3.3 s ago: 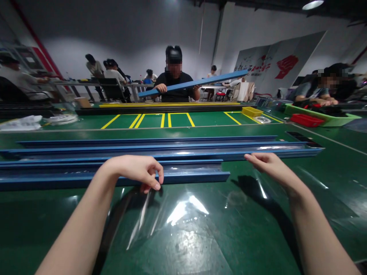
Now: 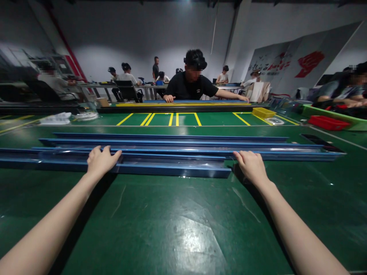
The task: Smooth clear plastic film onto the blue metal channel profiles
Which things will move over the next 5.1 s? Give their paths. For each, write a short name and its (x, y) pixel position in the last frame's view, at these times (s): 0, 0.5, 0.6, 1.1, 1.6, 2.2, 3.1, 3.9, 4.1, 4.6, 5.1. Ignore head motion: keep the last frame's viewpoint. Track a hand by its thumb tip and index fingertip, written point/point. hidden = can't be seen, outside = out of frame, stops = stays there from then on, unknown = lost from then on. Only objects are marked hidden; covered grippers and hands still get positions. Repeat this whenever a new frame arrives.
left hand: (122, 149)/(109, 147) (66, 155)/(57, 158) (63, 156)/(57, 159) (162, 157)/(163, 153) (202, 183)/(205, 169) (199, 176)/(197, 163) (199, 177)/(200, 165) (201, 184)/(208, 172) (203, 185)/(211, 174) (179, 158)/(182, 156) (150, 162)/(151, 154)
right hand: (233, 154)/(239, 162) (231, 154)/(235, 162) (230, 154)/(234, 162) (233, 152)/(237, 161) (242, 150)/(244, 153) (208, 172)/(209, 161) (211, 167)/(210, 159) (222, 162)/(221, 159) (223, 162)/(221, 155) (222, 161)/(219, 154) (219, 162)/(217, 156)

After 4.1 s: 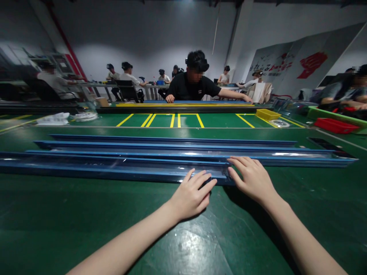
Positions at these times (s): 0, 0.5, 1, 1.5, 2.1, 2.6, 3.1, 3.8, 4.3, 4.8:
left hand: (208, 195)/(217, 182) (182, 164)/(185, 162) (151, 168)/(152, 159) unknown
right hand: (230, 169)/(227, 160) (229, 168)/(225, 160) (226, 169)/(223, 162) (220, 174)/(218, 166) (219, 175)/(216, 166) (219, 176)/(216, 165) (226, 169)/(222, 162) (242, 160)/(240, 161) (232, 166)/(234, 163) (239, 163)/(234, 161)

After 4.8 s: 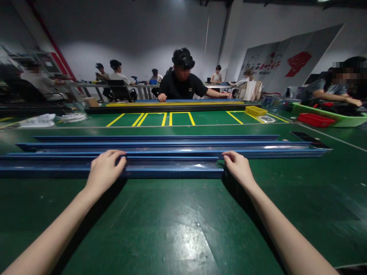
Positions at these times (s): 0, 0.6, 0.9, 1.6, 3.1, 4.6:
clear plastic film strip: (115, 163) (119, 164) (117, 164) (123, 166) stops
left hand: (124, 158)/(126, 155) (155, 162)/(156, 157) (150, 163)/(151, 157) (197, 178)/(199, 167) (192, 175)/(195, 165) (193, 173)/(194, 167)
right hand: (226, 157)/(221, 156) (220, 163)/(220, 165) (219, 160)/(221, 165) (217, 162)/(221, 168) (218, 162)/(220, 166) (216, 167)/(222, 170)

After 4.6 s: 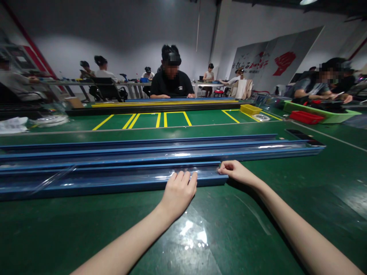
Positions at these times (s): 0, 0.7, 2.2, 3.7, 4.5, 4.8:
left hand: (194, 181)/(195, 174) (194, 182)/(195, 173) (194, 183)/(194, 175) (194, 182)/(193, 177) (197, 182)/(190, 181) (197, 181)/(190, 181)

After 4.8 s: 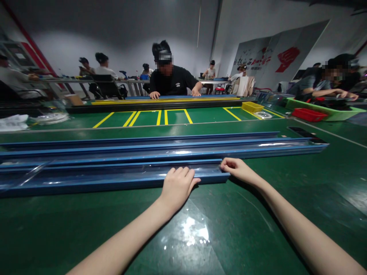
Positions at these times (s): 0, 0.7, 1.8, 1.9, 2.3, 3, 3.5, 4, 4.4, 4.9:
clear plastic film strip: (115, 176) (115, 176) (115, 176) (116, 176) (114, 176) (99, 175) (101, 176) (110, 175) (112, 174) (114, 174)
blue metal channel profile: (114, 179) (114, 179) (114, 179) (114, 179) (112, 180) (96, 180) (97, 181) (108, 179) (110, 179) (113, 178)
left hand: (199, 179)/(191, 179) (199, 178)/(191, 178) (199, 178)/(191, 178) (199, 178)/(192, 178) (199, 178)/(191, 178) (197, 179)/(193, 175) (195, 179)/(195, 172) (195, 178)/(191, 170) (195, 178)/(188, 178) (196, 179)/(186, 178)
right hand: (221, 167)/(223, 170) (221, 167)/(223, 170) (214, 167)/(216, 173) (209, 170)/(213, 176) (205, 166)/(209, 172) (199, 164)/(202, 171) (203, 163)/(208, 172) (226, 158)/(230, 169) stops

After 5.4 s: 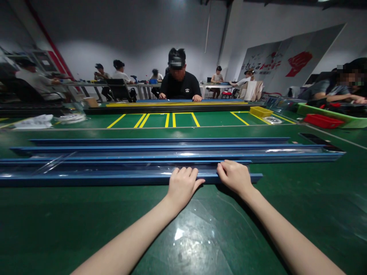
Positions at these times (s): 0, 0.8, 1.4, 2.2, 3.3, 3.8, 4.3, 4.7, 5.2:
clear plastic film strip: (129, 171) (133, 171) (138, 172) (137, 171) (138, 169) (139, 169) (138, 169) (139, 169) (150, 169)
blue metal channel profile: (131, 174) (135, 174) (141, 175) (140, 175) (141, 173) (142, 173) (141, 174) (141, 173) (151, 173)
left hand: (204, 180)/(195, 177) (202, 179)/(203, 170) (203, 180)/(195, 176) (204, 180)/(193, 179) (205, 181)/(194, 176) (205, 181)/(195, 175) (205, 180)/(194, 176) (203, 180)/(200, 171) (203, 182)/(194, 174)
right hand: (218, 165)/(222, 173) (227, 161)/(233, 172) (243, 160)/(246, 171) (242, 159)/(246, 172) (218, 168)/(223, 175) (213, 167)/(220, 175) (214, 164)/(219, 172) (219, 162)/(223, 172) (240, 160)/(243, 170)

